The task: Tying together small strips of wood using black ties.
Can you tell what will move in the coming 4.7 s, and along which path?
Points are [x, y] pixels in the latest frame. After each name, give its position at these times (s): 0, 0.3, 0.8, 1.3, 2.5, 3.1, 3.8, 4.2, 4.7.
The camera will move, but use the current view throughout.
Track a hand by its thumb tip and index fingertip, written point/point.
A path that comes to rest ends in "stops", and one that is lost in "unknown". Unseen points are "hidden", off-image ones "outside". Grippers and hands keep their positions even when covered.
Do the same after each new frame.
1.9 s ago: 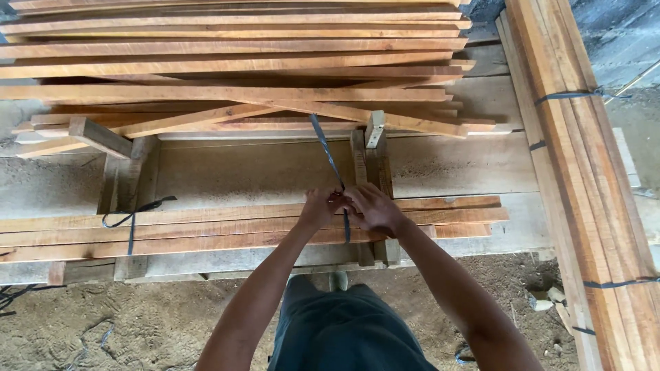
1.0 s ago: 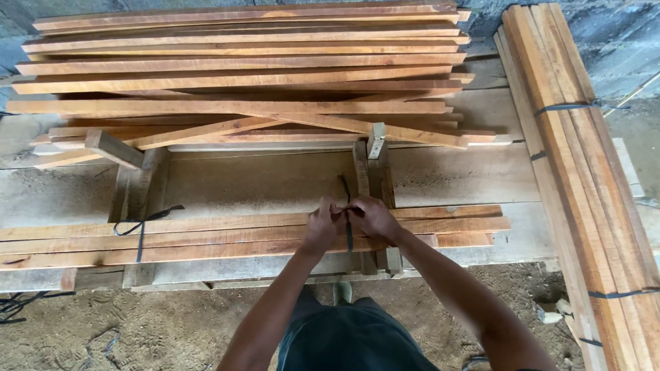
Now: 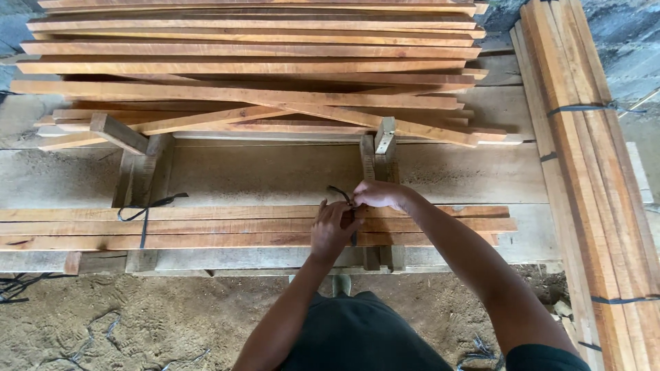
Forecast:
bundle of wood strips: [243, 227] [243, 227] [243, 227] [243, 227] [243, 227] [241, 234] [210, 256] [198, 254] [193, 246]
black tie: [351, 204] [352, 204] [351, 206] [354, 208] [354, 215] [356, 227] hidden hidden hidden
left hand: [362, 218]/[348, 209] [355, 210]/[348, 207] [350, 218]/[346, 215] [355, 216]/[349, 214] [354, 218]/[349, 229] [306, 204]/[299, 215] [233, 229]/[228, 206] [216, 254]/[197, 211] [211, 250]/[193, 212]
right hand: [352, 204]/[354, 202] [354, 203]/[353, 201] [357, 203]/[349, 190] [358, 199]/[361, 204] [349, 188]/[361, 199] [336, 191]/[346, 198] [325, 224]/[333, 206] [314, 252]/[330, 212] [311, 249]/[328, 209]

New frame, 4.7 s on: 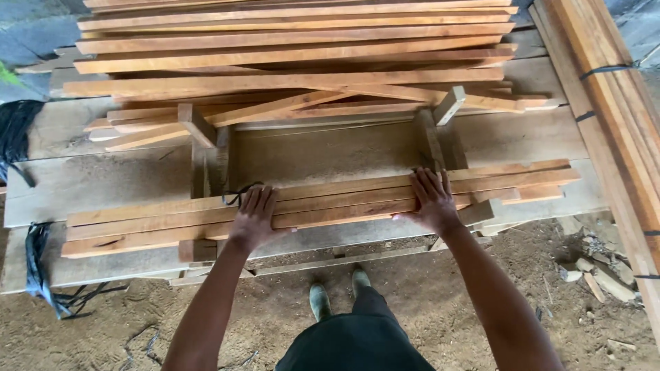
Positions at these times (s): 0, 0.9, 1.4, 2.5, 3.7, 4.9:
bundle of wood strips: [330, 203] [328, 179] [326, 180] [331, 173] [334, 173] [346, 174]
black tie: hidden hidden [431, 166] hidden hidden [417, 171]
left hand: [294, 229]/[276, 191] [277, 175]/[267, 156] [326, 201]/[315, 157] [276, 198]/[272, 167] [322, 191]/[311, 164] [373, 187]/[368, 160]
right hand: [393, 215]/[408, 173] [392, 177]/[399, 149] [345, 203]/[351, 155] [395, 187]/[397, 153] [390, 182]/[391, 151] [486, 177]/[487, 154]

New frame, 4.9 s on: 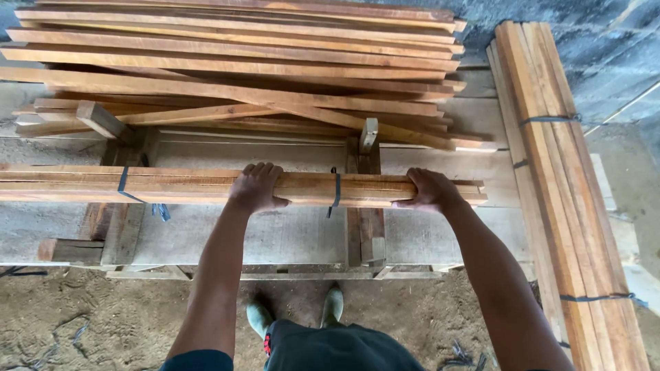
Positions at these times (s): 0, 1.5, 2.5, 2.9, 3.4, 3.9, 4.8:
bundle of wood strips: [217, 187] [218, 189] [215, 188] [216, 188] [226, 187] [235, 191] [237, 187]
left hand: [283, 202]/[278, 174] [353, 206]/[341, 174] [350, 206]/[340, 172] [287, 204]/[280, 175] [225, 204]/[210, 173] [228, 210]/[215, 178] [226, 203]/[218, 171]
right hand: [402, 206]/[410, 182] [422, 204]/[434, 181] [386, 204]/[401, 178] [388, 205]/[399, 176] [315, 215]/[340, 166] [282, 211]/[296, 184] [278, 207]/[291, 177]

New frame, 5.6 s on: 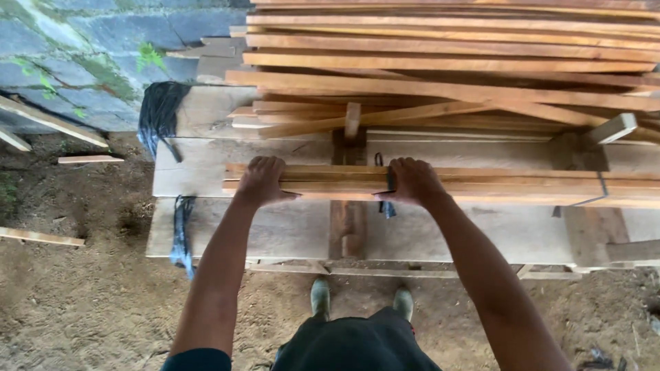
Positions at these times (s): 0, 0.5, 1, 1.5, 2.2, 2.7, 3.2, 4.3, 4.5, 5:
bundle of wood strips: [490, 184] [481, 181] [478, 186] [479, 187] [473, 193] [466, 190] [467, 193] stops
black tie: [602, 187] [586, 181] [575, 183] [572, 189] [569, 193] [558, 189] [561, 194] [580, 196] [583, 194] [588, 190]
left hand: [293, 199]/[282, 169] [300, 197]/[281, 168] [300, 196]/[280, 167] [267, 170]/[264, 173] [228, 172]/[237, 171] [224, 171]/[231, 172] [220, 176]/[232, 171] [274, 178]/[266, 175] [271, 177]/[264, 175] [345, 180]/[319, 158]
right hand: [379, 200]/[395, 172] [382, 195]/[399, 170] [382, 198]/[399, 173] [383, 196]/[398, 170] [281, 203]/[300, 169] [279, 203]/[297, 169] [281, 202]/[296, 171] [368, 205]/[371, 176] [403, 208]/[416, 177] [390, 206]/[407, 177]

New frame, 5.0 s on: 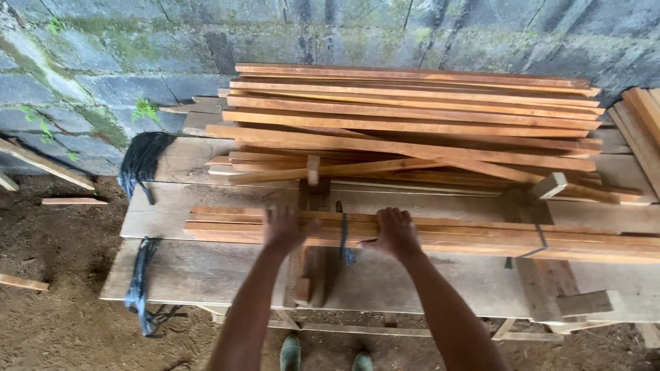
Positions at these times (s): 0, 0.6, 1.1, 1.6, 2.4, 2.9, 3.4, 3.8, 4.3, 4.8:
bundle of wood strips: [438, 236] [438, 232] [430, 232] [428, 230] [420, 232] [423, 246] [419, 226] stops
black tie: [541, 239] [545, 234] [543, 235] [537, 234] hidden hidden hidden hidden hidden [523, 232]
left hand: [318, 221]/[295, 200] [352, 244]/[356, 212] [354, 243]/[355, 212] [348, 242]/[349, 211] [385, 242]/[367, 213] [387, 248]/[364, 216] [384, 223]/[369, 198] [381, 218]/[369, 199] [389, 217]/[372, 197] [418, 232]/[420, 208]
right hand: [364, 249]/[381, 221] [366, 241]/[378, 215] [366, 244]/[377, 215] [425, 245]/[423, 213] [470, 251]/[486, 227] [474, 254]/[486, 234] [468, 223]/[485, 202] [474, 221]/[486, 206] [470, 222]/[480, 202] [422, 235]/[427, 206]

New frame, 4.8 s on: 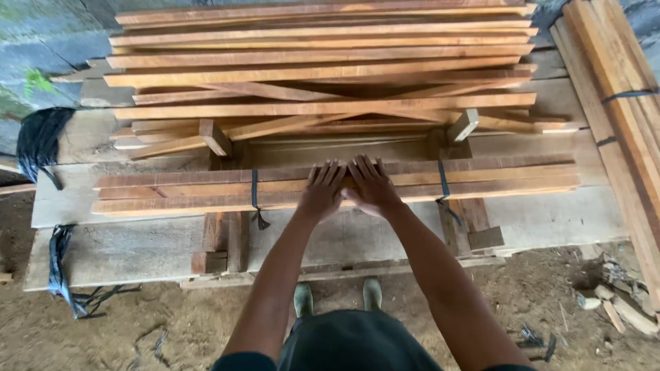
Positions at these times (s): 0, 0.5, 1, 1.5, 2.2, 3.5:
bundle of wood strips: [345, 184] [344, 185] [345, 181] [345, 183] [334, 167] [346, 168]
black tie: [443, 180] [440, 182] [444, 177] [458, 177] [437, 151] [446, 148]
left hand: [343, 191]/[345, 167] [283, 197]/[297, 173] [280, 188]/[297, 169] [282, 201]/[292, 172] [284, 196]/[274, 150] [289, 190]/[288, 148]
right hand: [346, 195]/[349, 164] [403, 200]/[396, 168] [409, 194]/[401, 165] [415, 200]/[406, 166] [376, 190]/[387, 138] [404, 183]/[404, 133]

